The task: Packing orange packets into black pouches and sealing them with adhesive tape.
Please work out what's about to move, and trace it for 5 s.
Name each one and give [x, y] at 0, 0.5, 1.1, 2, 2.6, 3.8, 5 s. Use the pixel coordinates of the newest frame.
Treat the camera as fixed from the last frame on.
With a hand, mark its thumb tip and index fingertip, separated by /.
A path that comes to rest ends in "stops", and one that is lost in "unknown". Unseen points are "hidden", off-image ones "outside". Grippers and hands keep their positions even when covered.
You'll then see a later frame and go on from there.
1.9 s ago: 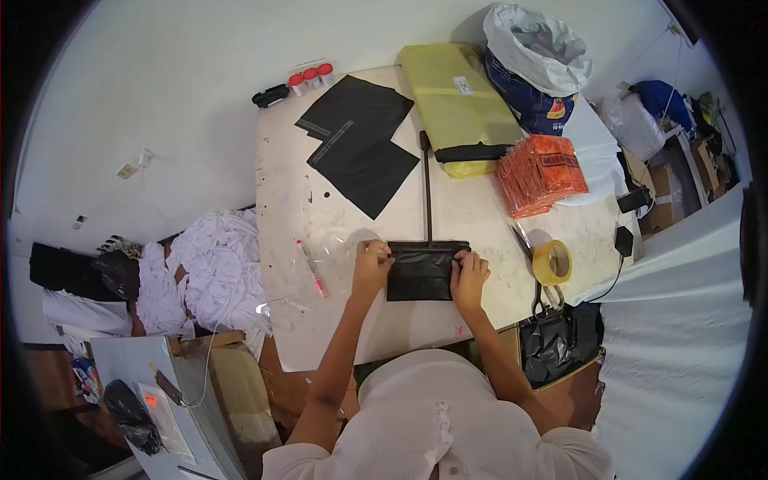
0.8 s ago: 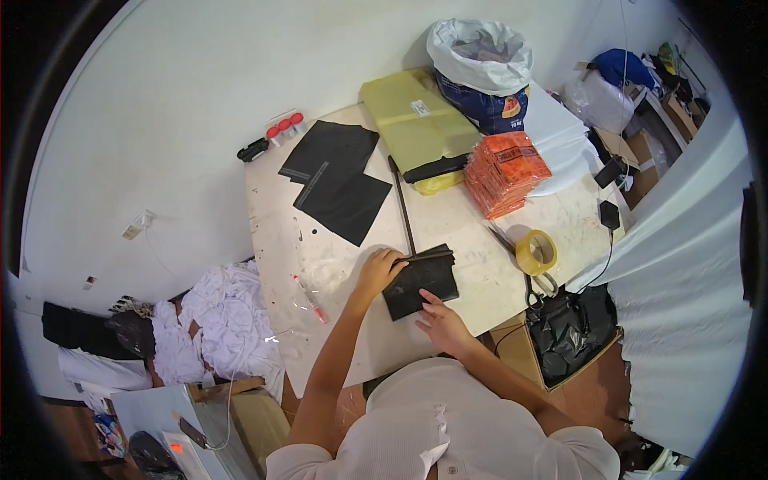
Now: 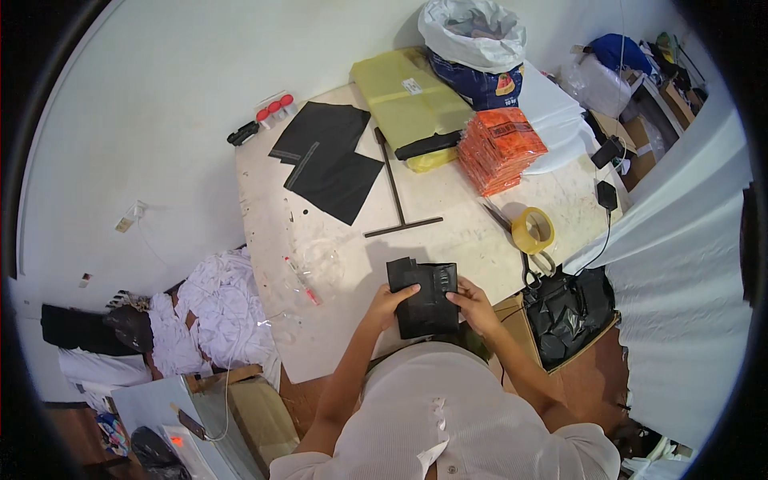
small folded black plastic pouch: [426, 300] [416, 303] [411, 306] [417, 317] [416, 320] [419, 318] [418, 289]
left hand: [416, 286]/[419, 282] [408, 286]/[409, 288] [391, 289]/[395, 291] [376, 307]/[390, 300] [416, 298]/[406, 306] [392, 295]/[399, 298] [392, 278]/[395, 264]
right hand: [452, 293]/[448, 279] [434, 292]/[429, 285] [432, 285]/[431, 287] [448, 291]/[430, 287] [443, 295]/[436, 297] [437, 293]/[430, 294] [443, 259]/[435, 261]

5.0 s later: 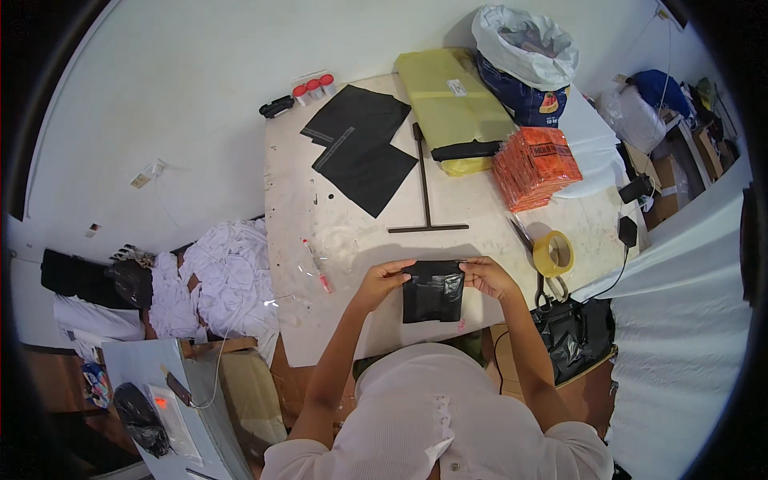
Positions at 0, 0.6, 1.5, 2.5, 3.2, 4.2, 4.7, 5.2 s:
small folded black plastic pouch: [432, 292] [426, 289] [426, 311] [425, 319] [425, 318] [425, 319] [422, 302] [425, 278]
left hand: [408, 276]/[414, 262] [405, 275]/[406, 260] [421, 297]/[422, 293] [396, 297]/[403, 296] [383, 280]/[401, 284] [405, 302]/[413, 293] [394, 285]/[395, 264] [445, 281]/[443, 256]
right hand: [462, 266]/[454, 266] [455, 269]/[450, 262] [441, 296]/[436, 292] [453, 297]/[444, 290] [463, 301]/[449, 299] [456, 293]/[459, 297] [457, 280]/[461, 271] [458, 259]/[463, 250]

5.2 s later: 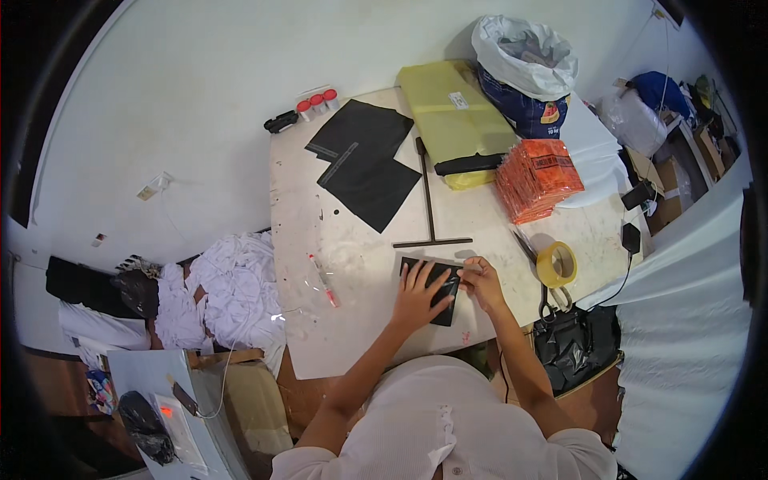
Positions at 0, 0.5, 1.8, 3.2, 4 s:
roll of yellowish clear tape: [556, 264] [556, 264] [557, 263] [493, 295] [501, 301]
left hand: [448, 295]/[446, 270] [450, 299]/[449, 276] [454, 295]/[447, 269] [478, 323]/[478, 303] [493, 330]/[489, 316]
right hand: [461, 272]/[466, 263] [438, 234]/[447, 234] [521, 253]/[531, 239] [503, 337]/[500, 296] [511, 347]/[510, 311]

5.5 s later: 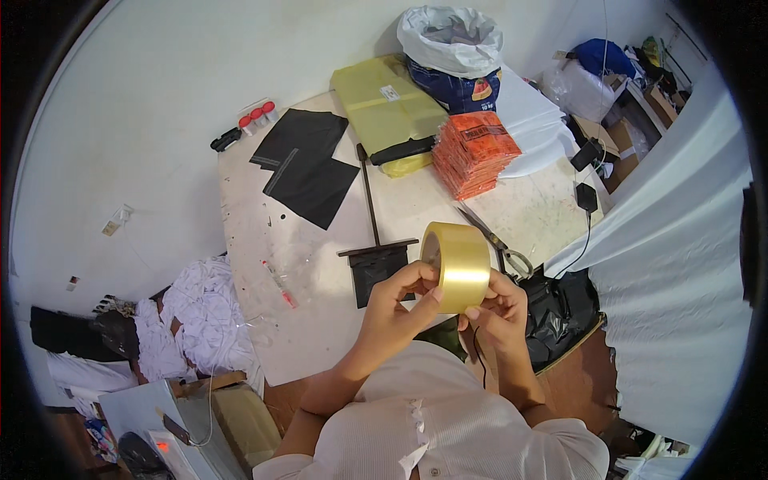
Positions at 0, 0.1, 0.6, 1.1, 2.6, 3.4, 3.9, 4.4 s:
roll of yellowish clear tape: [456, 268] [455, 269] [462, 270] [468, 277] [445, 265] [444, 270] [446, 274] [443, 291]
left hand: [442, 289]/[439, 284] [442, 289]/[437, 285] [447, 290]/[437, 291] [446, 303]/[457, 282] [419, 302]/[426, 276] [421, 303]/[414, 292] [429, 274]/[428, 271] [427, 321]/[436, 299]
right hand: [468, 309]/[463, 270] [467, 310]/[462, 272] [470, 312]/[467, 271] [481, 313]/[475, 270] [448, 320]/[456, 285] [445, 321]/[452, 284] [453, 316]/[458, 278] [461, 328]/[457, 285]

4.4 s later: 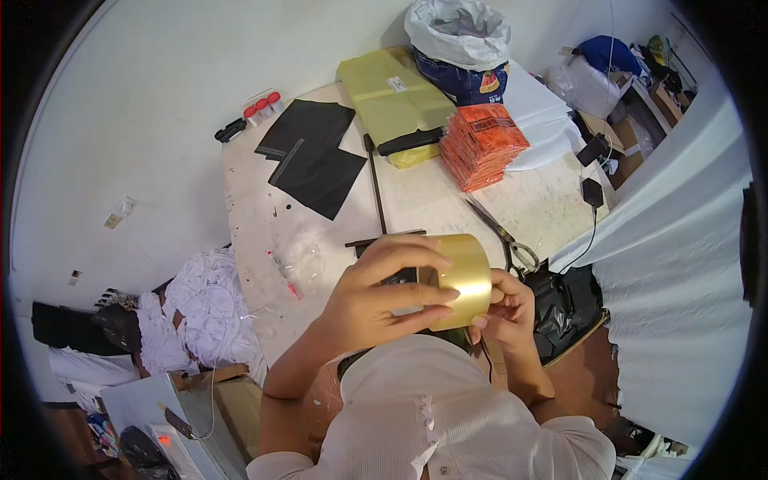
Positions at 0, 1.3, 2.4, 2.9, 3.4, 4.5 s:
roll of yellowish clear tape: [455, 281] [423, 280] [428, 343] [430, 336] [419, 304] [467, 284]
left hand: [440, 311]/[449, 288] [416, 294]/[415, 287] [427, 345]/[435, 320] [433, 350]/[432, 343] [408, 260]/[409, 262] [453, 155]/[451, 164]
right hand: [473, 319]/[469, 275] [454, 318]/[444, 283] [459, 340]/[460, 332] [484, 331]/[479, 318] [428, 348]/[420, 329] [450, 307]/[448, 296]

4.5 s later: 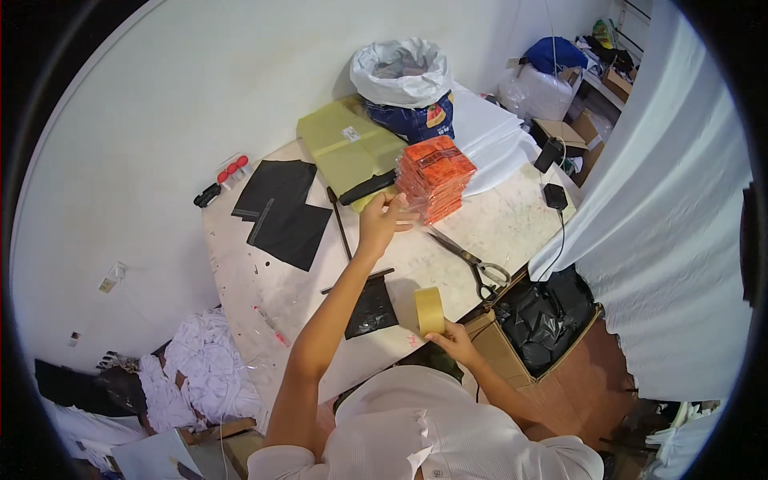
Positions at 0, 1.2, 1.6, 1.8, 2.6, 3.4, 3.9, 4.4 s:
roll of yellowish clear tape: [430, 311] [431, 293] stops
large metal scissors: [472, 262] [513, 275] [508, 270] [516, 269] [490, 268] [477, 274] [467, 264] [467, 264]
strip of clear tape: hidden hidden hidden hidden hidden [412, 206] [386, 270] [371, 296]
left hand: [402, 196]/[404, 204] [433, 198]/[436, 179] [441, 194]/[446, 179] [439, 193]/[443, 178] [441, 194]/[447, 180] [363, 172]/[401, 172] [330, 217]/[388, 217] [335, 304]/[341, 302]
right hand: [429, 335]/[427, 325] [528, 310]/[535, 284] [534, 305]/[538, 277] [540, 305]/[544, 279] [519, 296]/[517, 273] [489, 296]/[488, 279] [430, 270]/[411, 281] [398, 284]/[403, 254]

